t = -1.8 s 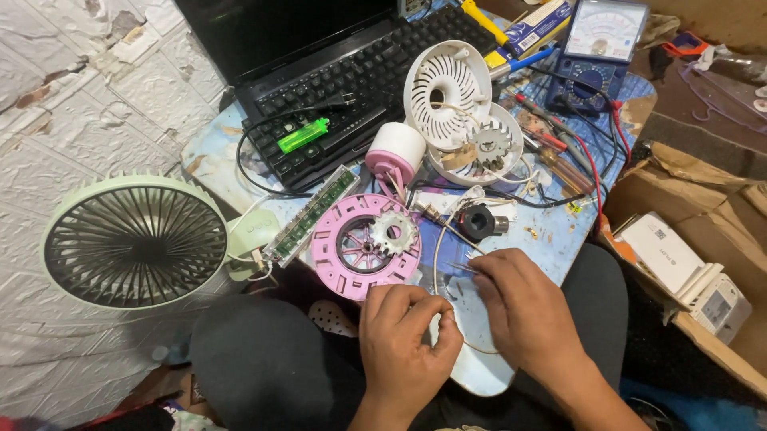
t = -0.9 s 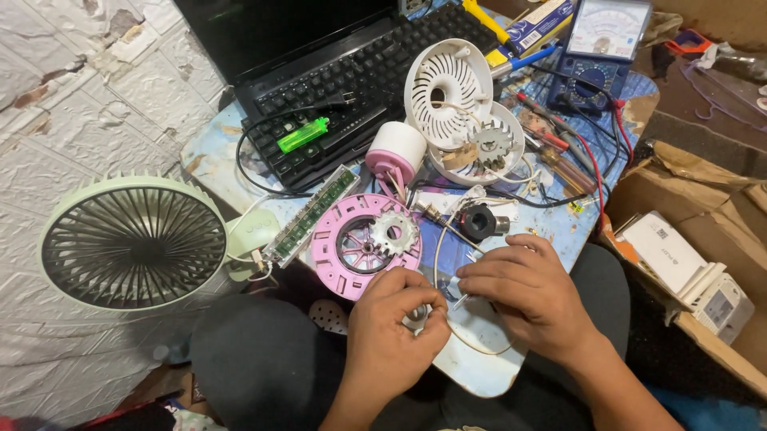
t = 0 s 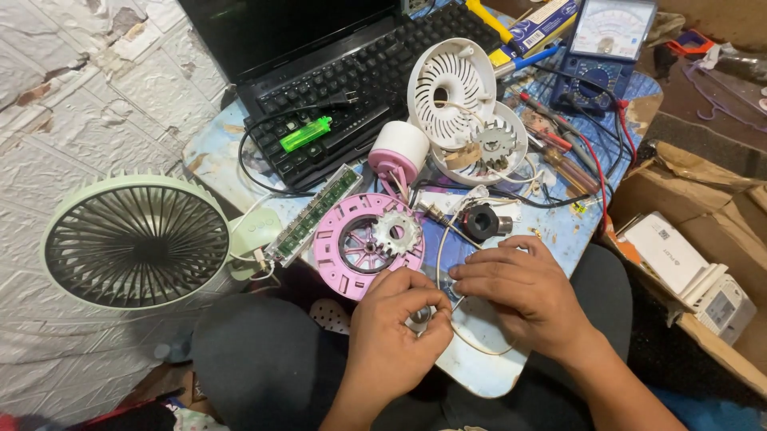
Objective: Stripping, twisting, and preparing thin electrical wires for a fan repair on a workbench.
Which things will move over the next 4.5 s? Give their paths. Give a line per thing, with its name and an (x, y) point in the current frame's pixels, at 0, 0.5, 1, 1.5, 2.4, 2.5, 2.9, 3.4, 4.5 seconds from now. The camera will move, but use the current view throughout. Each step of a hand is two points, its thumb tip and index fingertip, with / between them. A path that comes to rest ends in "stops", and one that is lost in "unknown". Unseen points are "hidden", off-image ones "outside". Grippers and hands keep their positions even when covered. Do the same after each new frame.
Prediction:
right hand: (478, 289)/(456, 288) (477, 294)/(462, 287) (489, 297)/(466, 290) (490, 312)/(470, 290) (492, 320)/(470, 299) (490, 321)/(472, 302) (493, 317)/(473, 298) (490, 317)/(472, 299) (486, 321)/(470, 299)

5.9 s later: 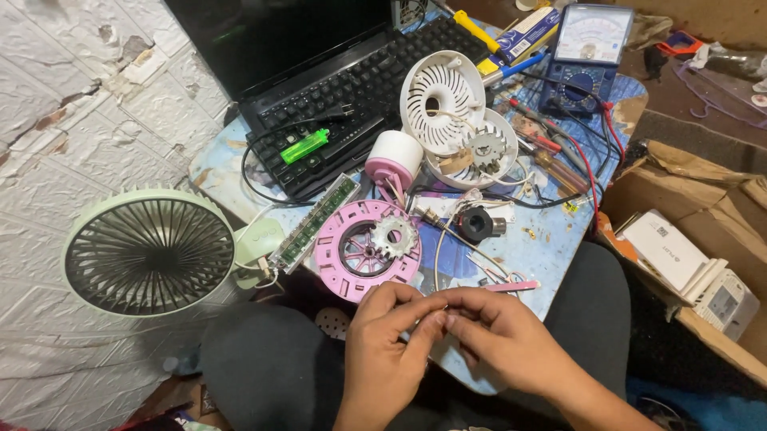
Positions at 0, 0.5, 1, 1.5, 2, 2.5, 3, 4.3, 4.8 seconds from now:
spool of copper wire: (421, 317) (421, 317) (424, 315) (431, 307) (448, 315) (454, 329) (410, 292) (448, 318) (476, 360)
left hand: (440, 312)/(447, 295) (391, 321)/(406, 291) (430, 337)/(417, 295) (436, 325)/(430, 315) (439, 360)/(427, 318) (463, 364)/(445, 303) (422, 316)/(396, 268) (446, 343)/(432, 292) (466, 383)/(466, 326)
right hand: (442, 318)/(420, 310) (455, 312)/(437, 316) (459, 305)/(436, 303) (470, 298)/(456, 272) (472, 308)/(440, 285) (475, 310)/(437, 295) (455, 344)/(432, 338) (459, 381)/(450, 382) (476, 313)/(458, 314)

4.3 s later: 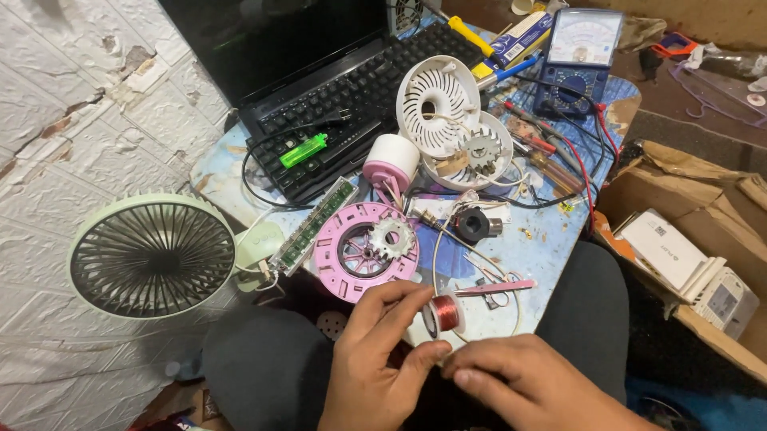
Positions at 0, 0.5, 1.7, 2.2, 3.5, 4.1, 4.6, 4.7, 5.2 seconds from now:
spool of copper wire: (443, 314) (470, 353) (462, 335) (450, 301) (451, 279) (454, 263) (444, 254) stops
left hand: (442, 339)/(428, 289) (462, 377)/(462, 322) (461, 354)/(460, 307) (444, 321)/(442, 278) (443, 296)/(449, 255) (444, 281)/(443, 240) (438, 275)/(428, 230) (432, 271)/(423, 228) (433, 271)/(424, 227)
right hand: (456, 376)/(448, 378) (472, 309)/(455, 311) (487, 341)/(475, 335) (470, 359)/(460, 358) (476, 288)/(461, 281) (472, 308)/(465, 303) (449, 306)/(443, 300) (453, 319)/(448, 317) (452, 306)/(438, 297)

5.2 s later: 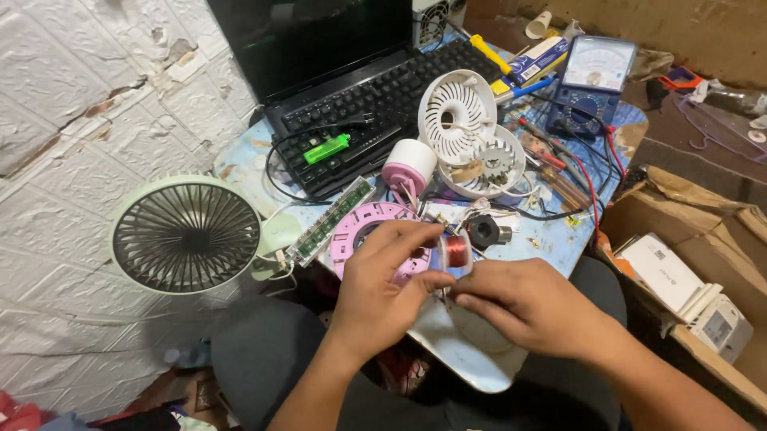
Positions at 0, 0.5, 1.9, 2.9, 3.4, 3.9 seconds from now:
spool of copper wire: (454, 251) (461, 264) (454, 259) (444, 322) (427, 323) (420, 315)
left hand: (446, 270)/(440, 228) (455, 280)/(447, 238) (452, 280)/(441, 240) (444, 344)/(444, 303) (433, 339)/(418, 305) (423, 337)/(405, 295)
right hand: (461, 305)/(447, 297) (467, 298)/(443, 281) (480, 311)/(465, 299) (463, 321)/(445, 316) (451, 317)/(447, 317) (453, 316)/(447, 307)

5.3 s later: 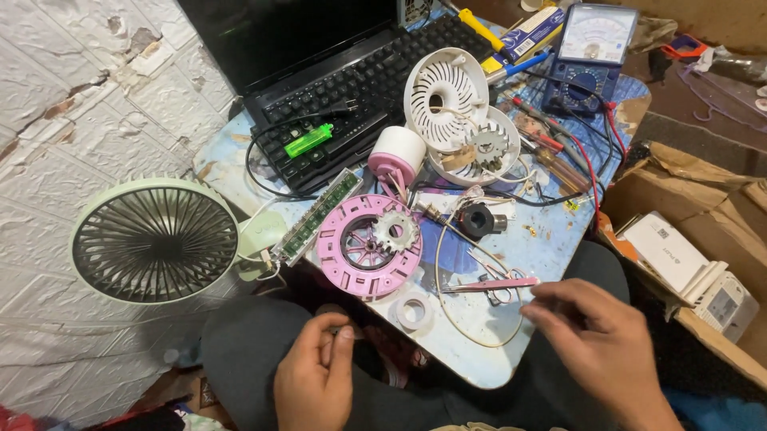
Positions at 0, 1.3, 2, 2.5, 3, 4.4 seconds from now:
left hand: (345, 332)/(344, 325) (426, 275)/(449, 250) (396, 166)/(409, 158) (435, 181)/(449, 186) (449, 211)/(457, 190) (436, 154)/(433, 123)
right hand: (526, 311)/(529, 299) (529, 214)/(523, 197) (517, 228)/(530, 229) (525, 211)/(527, 214) (494, 183)/(468, 164) (503, 110)/(477, 121)

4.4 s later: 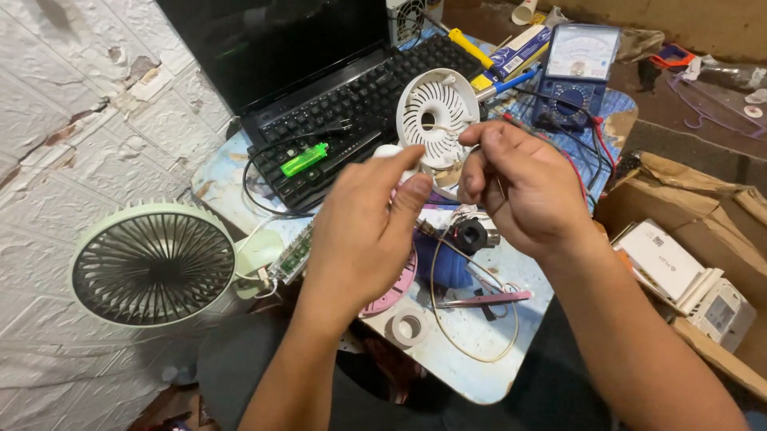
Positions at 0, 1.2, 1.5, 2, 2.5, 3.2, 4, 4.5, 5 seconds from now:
thin copper wire strand: hidden (364, 135) (361, 141) (284, 111) hidden hidden hidden hidden hidden
left hand: (424, 177)/(422, 145) (227, 190)/(240, 178) (215, 167)/(235, 158) outside/(15, 76) outside outside/(177, 380) (449, 311)/(444, 293) (445, 406)/(373, 298) (352, 409)/(347, 378)
right hand: (490, 130)/(466, 140) (588, 83)/(573, 84) (601, 86)/(587, 86) (620, 84)/(606, 85) (627, 80)/(614, 77) (591, 72)/(578, 77) (490, 184)/(468, 193) (469, 238)/(447, 249) (490, 203)/(469, 208)

